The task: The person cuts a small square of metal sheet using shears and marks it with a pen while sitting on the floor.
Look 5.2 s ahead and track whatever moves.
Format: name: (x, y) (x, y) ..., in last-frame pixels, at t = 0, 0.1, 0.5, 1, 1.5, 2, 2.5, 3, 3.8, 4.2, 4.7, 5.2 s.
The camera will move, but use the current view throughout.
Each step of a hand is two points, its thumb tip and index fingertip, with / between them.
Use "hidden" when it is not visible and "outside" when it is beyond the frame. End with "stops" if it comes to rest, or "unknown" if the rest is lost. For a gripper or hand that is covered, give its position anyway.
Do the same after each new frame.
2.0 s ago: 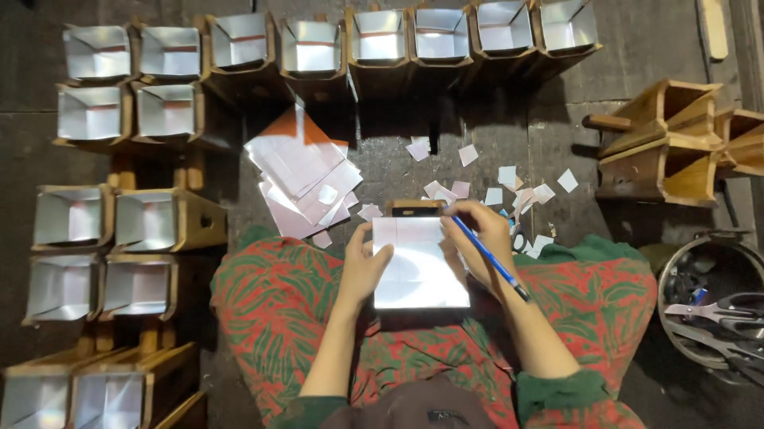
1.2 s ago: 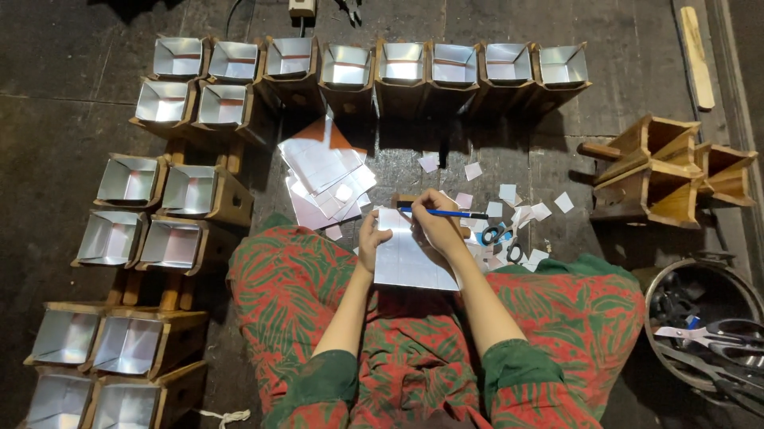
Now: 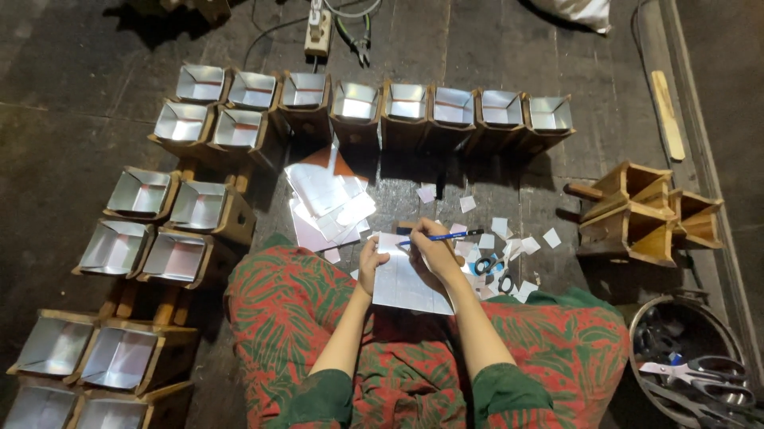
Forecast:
square metal sheet with marked lines: (412, 274) (410, 274) (419, 270) (418, 267) (422, 269) (433, 264) (486, 266) (481, 266) (475, 264) stops
blue pen: (442, 237) (442, 239) (449, 230) (513, 299) (477, 298) (502, 308) (553, 312) (552, 311) (551, 307) stops
wooden box with peg: (409, 228) (409, 228) (409, 228) (409, 228) (409, 228) (409, 228) (420, 249) (417, 250) (411, 246) stops
small brown square piece: hidden hidden hidden hidden hidden hidden hidden hidden hidden hidden (372, 280) (341, 232)
left hand: (390, 254)/(392, 242) (390, 254)/(391, 241) (394, 245)/(389, 232) (391, 249)/(391, 240) (390, 256)/(389, 255) (379, 251)/(385, 265) (412, 269)/(388, 224) (422, 276)/(390, 224) (409, 284)/(380, 257) (412, 298)/(400, 291) (395, 295)/(377, 285) (343, 234)/(331, 221)
right hand: (408, 237)/(409, 242) (409, 230)/(407, 235) (424, 218)/(423, 224) (495, 267)/(478, 288) (454, 289)/(458, 277) (482, 276)/(476, 277) (526, 273)/(521, 280) (526, 273)/(507, 266) (519, 272)/(505, 264) stops

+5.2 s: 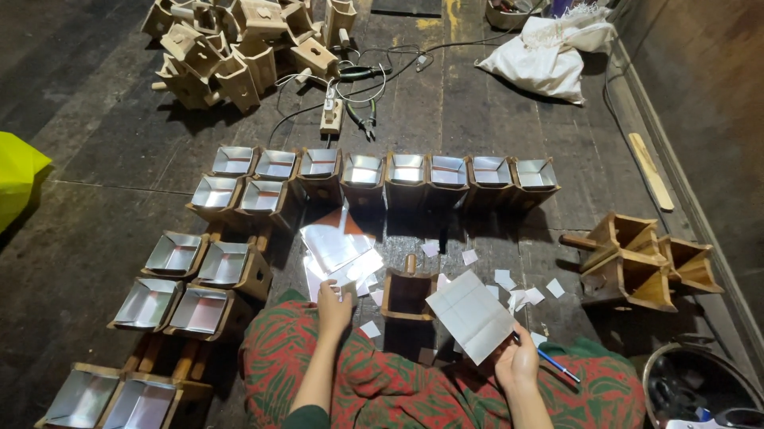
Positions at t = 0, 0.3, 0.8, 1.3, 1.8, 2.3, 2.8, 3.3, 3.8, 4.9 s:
small brown square piece: (346, 292) (360, 302) stops
left hand: (346, 293)/(336, 281) (371, 325)/(353, 312) (389, 349)/(393, 350) (391, 343)/(390, 337) (401, 356)/(379, 349) (395, 355)/(387, 356) (411, 357)/(387, 338) (405, 365)/(397, 350) (410, 364)/(398, 350) (401, 356)/(403, 340)

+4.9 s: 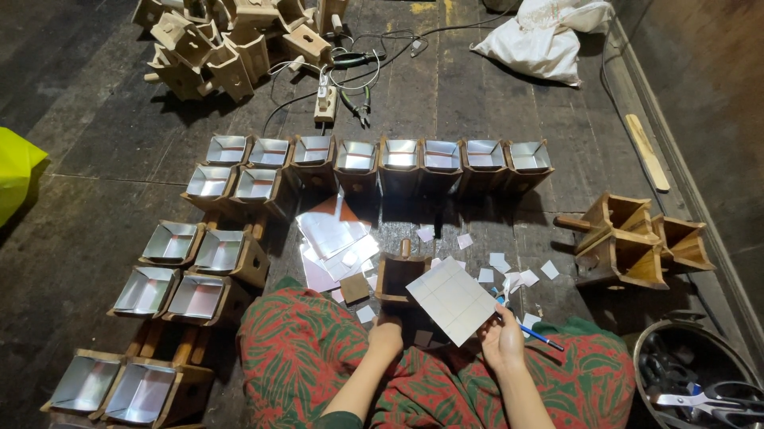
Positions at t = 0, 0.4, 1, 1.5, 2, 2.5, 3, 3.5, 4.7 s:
square metal sheet with marked lines: (454, 300) (453, 301) (455, 298) (524, 282) (507, 286) (466, 291) (434, 316) (438, 322) (413, 324)
blue pen: (534, 334) (533, 333) (537, 336) (569, 351) (561, 350) (536, 338) (518, 334) (522, 334) (481, 333)
wooden box with peg: (400, 285) (400, 285) (400, 285) (400, 285) (400, 285) (400, 285) (400, 285) (405, 292) (417, 288)
left hand: (394, 337)/(396, 322) (395, 336)/(395, 320) (396, 332)/(399, 329) (449, 318)/(463, 311) (430, 318)/(436, 312) (400, 313)/(400, 295) (400, 319)/(395, 305) (398, 331)/(398, 320) (366, 319)/(372, 305)
right hand: (497, 305)/(489, 302) (496, 305)/(488, 302) (499, 304)/(490, 299) (544, 310)/(540, 312) (532, 308)/(527, 314) (504, 300)/(497, 305) (482, 311)/(479, 311) (485, 307)/(482, 311) (455, 306)/(447, 298)

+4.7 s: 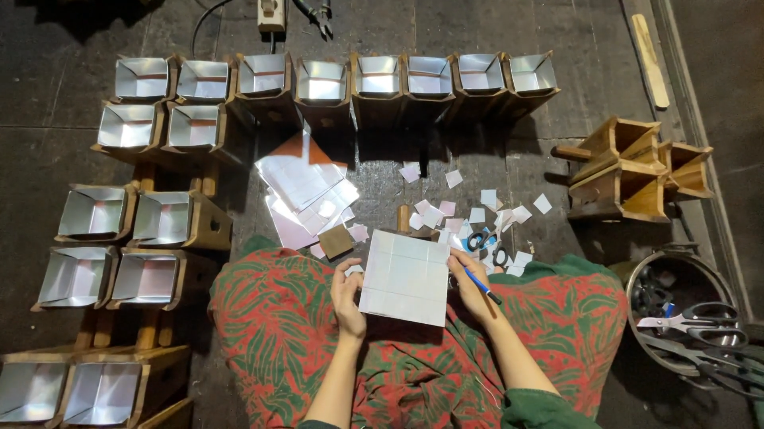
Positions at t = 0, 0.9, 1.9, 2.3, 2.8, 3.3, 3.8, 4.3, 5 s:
left hand: (352, 278)/(357, 262) (378, 289)/(382, 266) (378, 265)/(367, 256) stops

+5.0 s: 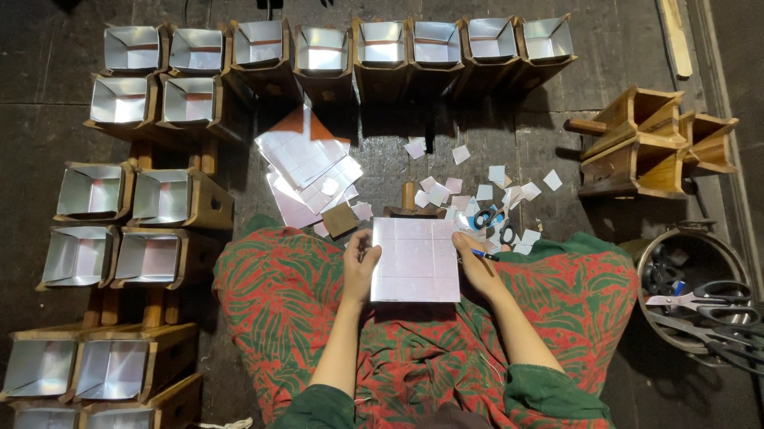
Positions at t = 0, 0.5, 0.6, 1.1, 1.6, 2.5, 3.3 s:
blue pen: (480, 254) (480, 254) (480, 254) (480, 253) (480, 253) (513, 249) (505, 263)
right hand: (454, 239)/(449, 239) (454, 240)/(450, 239) (454, 239)/(449, 240) (455, 238)/(448, 239) (455, 239)/(448, 240) (505, 219)/(482, 219) (460, 228)/(466, 221)

